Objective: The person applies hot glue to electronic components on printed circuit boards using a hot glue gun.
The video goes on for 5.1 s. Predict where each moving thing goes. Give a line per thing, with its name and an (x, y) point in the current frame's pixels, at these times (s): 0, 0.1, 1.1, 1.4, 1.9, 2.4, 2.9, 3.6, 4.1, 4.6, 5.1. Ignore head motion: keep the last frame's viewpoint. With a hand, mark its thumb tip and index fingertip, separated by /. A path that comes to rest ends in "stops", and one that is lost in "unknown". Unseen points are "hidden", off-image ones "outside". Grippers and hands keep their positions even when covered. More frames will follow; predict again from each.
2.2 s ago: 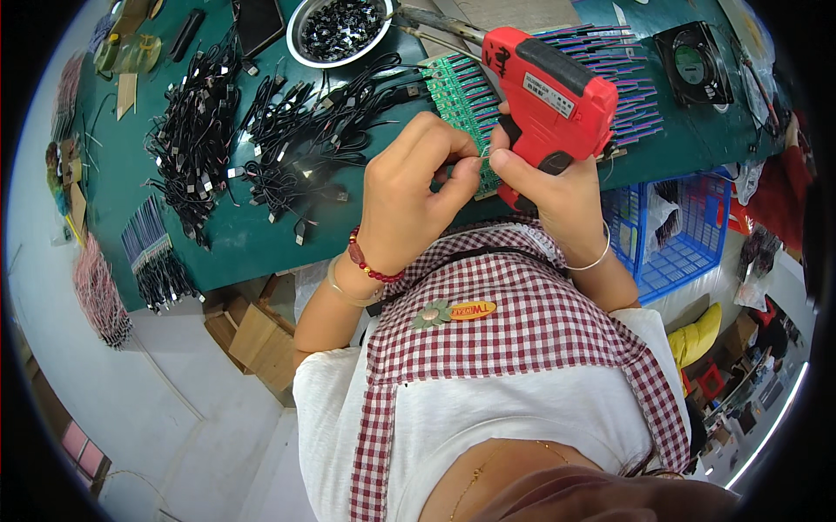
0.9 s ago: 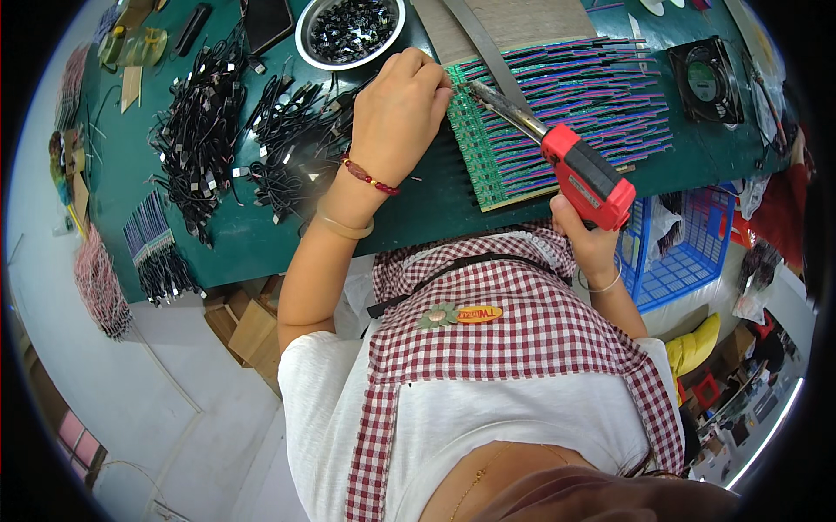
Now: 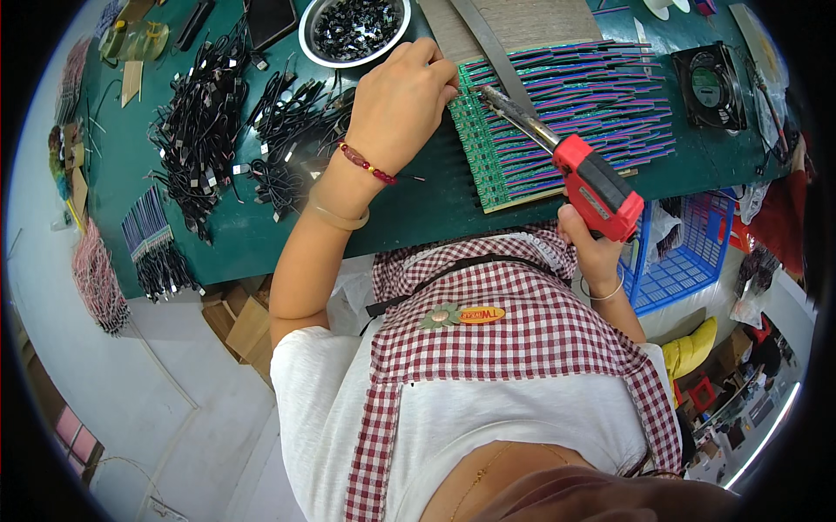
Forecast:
red soldering gun: (592, 183) (589, 183) (613, 176) (624, 172) (564, 110) (576, 114) (561, 114) (621, 147) (595, 182) (600, 188) (594, 192)
black USB cable: hidden hidden (394, 171) (374, 158) (437, 188) (450, 192) (459, 190) (392, 111) (384, 99) stops
left hand: (452, 88)/(447, 82) (452, 89)/(448, 81) (397, 159)/(397, 149) (392, 160)/(386, 154) (464, 171)/(457, 173) (479, 179)/(472, 178) (486, 177)/(476, 176) (452, 99)/(448, 93) (448, 97)/(443, 92) unknown
right hand: (563, 210)/(569, 191) (562, 209)/(567, 195) (579, 199)/(583, 173) (581, 196)/(585, 168) (507, 164)/(521, 113) (514, 176)/(527, 121) (521, 167)/(527, 148) (581, 175)/(581, 170) (568, 207)/(570, 191) (569, 212)/(573, 190) (565, 216)/(571, 197)

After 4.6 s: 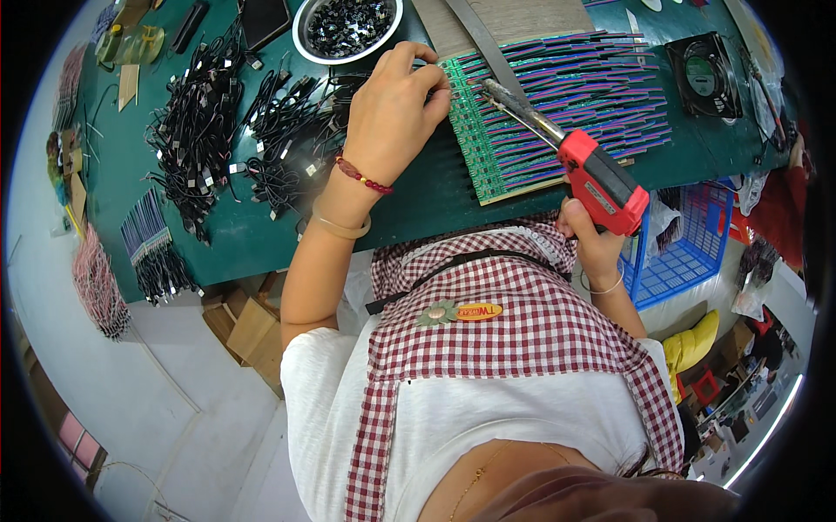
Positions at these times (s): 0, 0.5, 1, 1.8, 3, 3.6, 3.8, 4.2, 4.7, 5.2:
red soldering gun: (597, 179) (591, 183) (589, 186) (608, 181) (621, 172) (633, 169) (631, 165) (624, 153) (561, 128) (564, 124)
black USB cable: hidden hidden hidden hidden hidden (341, 143) (378, 163) (421, 168) (444, 187) (449, 186)
right hand: (567, 204)/(570, 181) (562, 208)/(568, 189) (558, 213)/(564, 193) (580, 203)/(582, 175) (588, 192)/(586, 167) (599, 188)/(597, 159) (599, 185)/(593, 157) (571, 183)/(577, 149) (508, 176)/(512, 159) (509, 171)/(513, 147)

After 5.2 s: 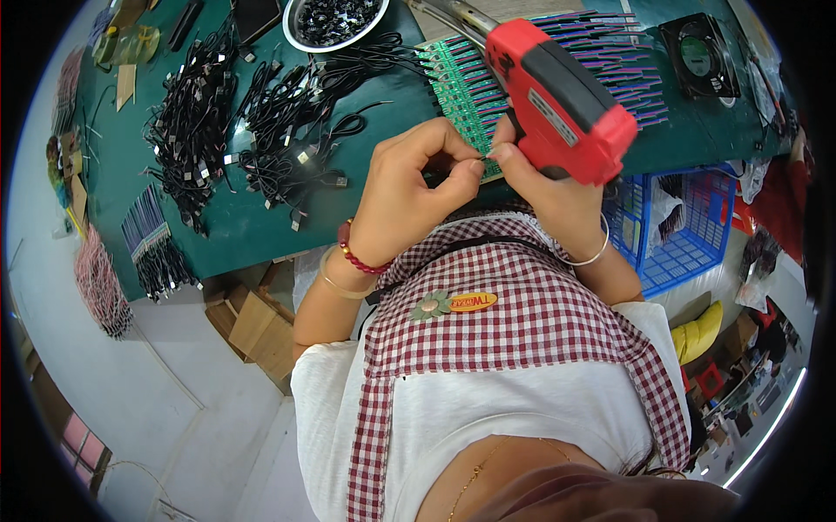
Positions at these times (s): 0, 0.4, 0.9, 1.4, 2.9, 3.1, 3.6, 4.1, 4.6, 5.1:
red soldering gun: (554, 99) (550, 90) (582, 85) (597, 163) (583, 178) (586, 180) (598, 176) (609, 167) (628, 153) (633, 151)
black USB cable: (439, 166) (441, 158) (428, 135) (360, 116) (353, 124) (353, 124) (354, 124) (366, 110) stops
black USB cable: hidden hidden hidden hidden hidden hidden hidden hidden (306, 151) (368, 170)
left hand: (473, 166)/(466, 164) (465, 149)/(453, 151) (441, 124)/(434, 122) (432, 89)/(423, 87) (434, 85)/(425, 83) (435, 85)/(425, 82) (434, 86)/(425, 81) (364, 142)/(351, 117) (319, 149)/(309, 136) (360, 161)/(343, 145)
right hand: (499, 148)/(502, 124) (498, 143)/(500, 124) (537, 135)/(543, 97) (564, 193)/(569, 173) (553, 210)/(558, 190) (551, 211)/(558, 190) (568, 197)/(573, 170) (576, 188)/(576, 160) (592, 176)/(586, 146) (594, 173)/(591, 140)

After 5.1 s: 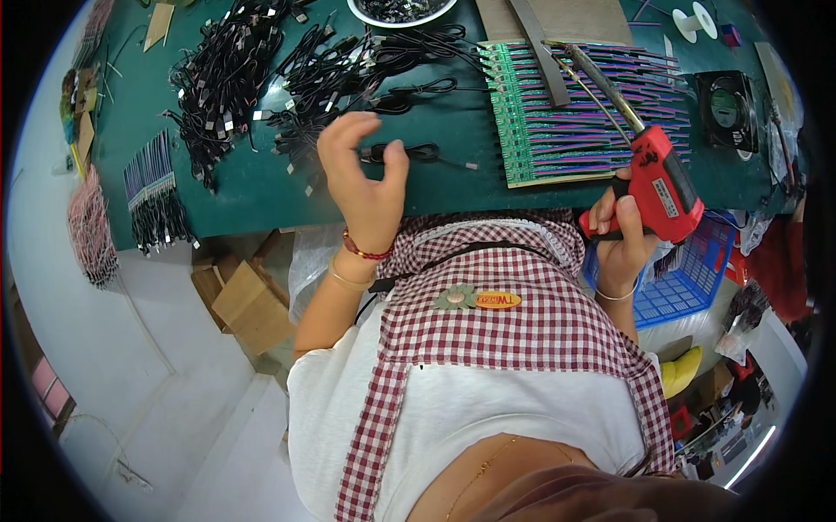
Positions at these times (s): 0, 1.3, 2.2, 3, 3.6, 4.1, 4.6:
red soldering gun: (660, 181) (604, 133) (607, 141) (595, 120) (629, 189) (612, 202) (615, 205)
black USB cable: (408, 154) (496, 183) (507, 186) (504, 164) (408, 100) (407, 92) (408, 87)
left hand: (400, 144)/(388, 124) (514, 177)/(506, 175) (521, 183)/(518, 190) (513, 158)/(512, 155) (489, 99)/(485, 92) stops
right hand: (623, 196)/(622, 165) (545, 166)/(549, 151) (540, 188)/(552, 132) (545, 161)/(549, 144) (604, 208)/(601, 181) (587, 222)/(590, 202) (588, 224)/(592, 197)

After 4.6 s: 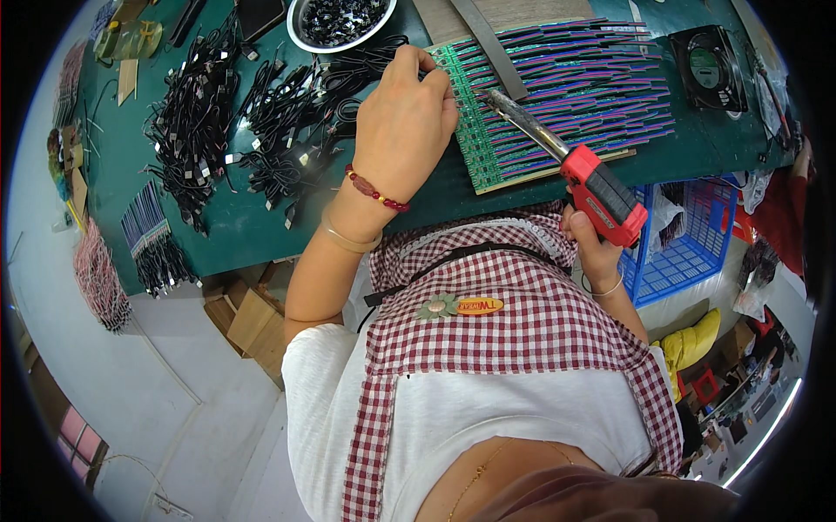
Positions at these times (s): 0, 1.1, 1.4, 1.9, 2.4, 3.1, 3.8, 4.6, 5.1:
red soldering gun: (598, 192) (601, 198) (608, 192) (632, 162) (621, 140) (570, 131) (570, 107) (605, 191) (593, 203)
black USB cable: hidden hidden hidden (299, 184) (357, 147) (442, 183) (460, 180) (366, 154) (366, 156)
left hand: (446, 98)/(439, 95) (447, 99)/(441, 93) (441, 103)/(440, 94) (303, 193)/(304, 179) (378, 126)/(374, 126) (473, 178)/(467, 184) (483, 165)/(477, 166) (448, 113)/(439, 110) (449, 116)/(441, 114)
right hand: (571, 215)/(573, 186) (573, 221)/(575, 192) (577, 214)/(578, 183) (601, 186)/(591, 152) (567, 174)/(572, 133) (507, 169)/(509, 148) (511, 158)/(519, 132) (575, 215)/(578, 186) (561, 230)/(566, 207)

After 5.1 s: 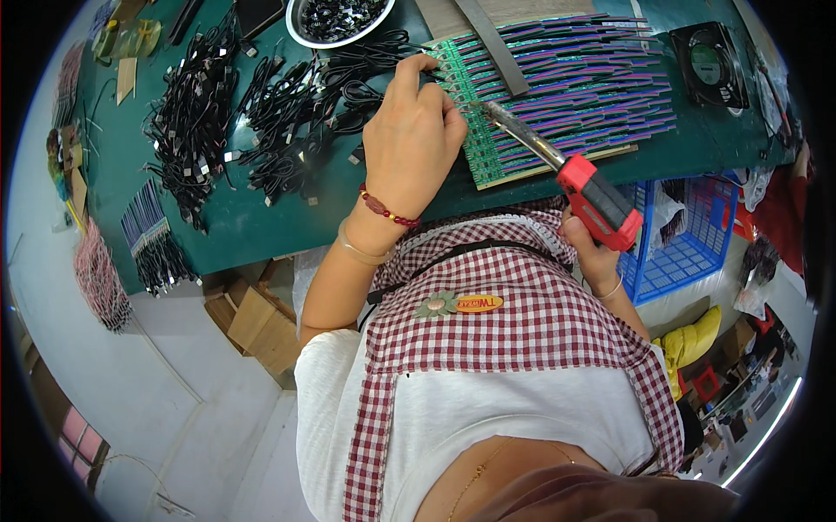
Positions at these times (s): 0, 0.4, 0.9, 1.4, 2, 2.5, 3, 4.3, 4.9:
red soldering gun: (594, 198) (604, 204) (595, 209) (600, 211) (630, 184) (617, 138) (548, 119) (620, 117) (600, 207)
black USB cable: (366, 151) (364, 151) (366, 148) (366, 149) (370, 133) (370, 133) (370, 133) (370, 133) hidden
black USB cable: hidden hidden hidden hidden (299, 146) (369, 146) (422, 176) (419, 150) (377, 155)
left hand: (449, 111)/(441, 109) (450, 111)/(440, 111) (450, 111)/(441, 111) (449, 111)/(441, 111) (313, 158)/(299, 145) (395, 133)/(390, 136) (463, 157)/(460, 149) (461, 133)/(453, 130) (454, 121)/(445, 121)
right hand: (563, 226)/(567, 203) (571, 226)/(574, 204) (565, 230)/(566, 213) (567, 232)/(568, 212) (594, 202)/(590, 169) (553, 172)/(564, 130) (490, 161)/(527, 108) (571, 155)/(572, 145) (573, 231)/(572, 204)

